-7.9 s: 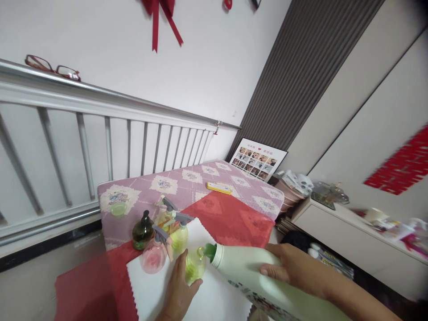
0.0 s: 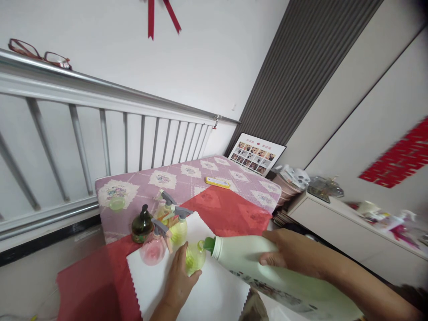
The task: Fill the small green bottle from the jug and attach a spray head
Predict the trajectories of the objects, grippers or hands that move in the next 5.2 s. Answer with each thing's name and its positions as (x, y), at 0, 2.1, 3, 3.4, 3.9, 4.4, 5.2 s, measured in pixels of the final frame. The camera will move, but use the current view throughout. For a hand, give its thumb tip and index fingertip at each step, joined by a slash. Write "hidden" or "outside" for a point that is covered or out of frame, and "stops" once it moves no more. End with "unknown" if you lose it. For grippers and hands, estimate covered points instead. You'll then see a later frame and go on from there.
pale green detergent jug: (270, 272) (270, 273) (270, 273) (271, 270) (266, 265) (259, 257) (266, 264)
right hand: (258, 258)/(262, 251) (262, 258)/(264, 254) (265, 260)/(265, 254) (264, 260)/(267, 255) (266, 259)/(267, 256) (270, 261)/(263, 252) (270, 260)/(266, 254)

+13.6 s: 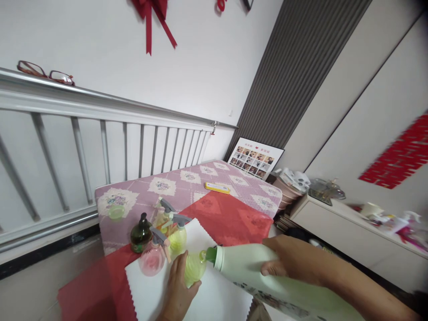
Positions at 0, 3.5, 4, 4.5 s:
small ribbed green bottle: (195, 267) hidden (180, 305) (181, 303)
grey and green spray head: hidden (250, 242) (310, 257) (215, 265)

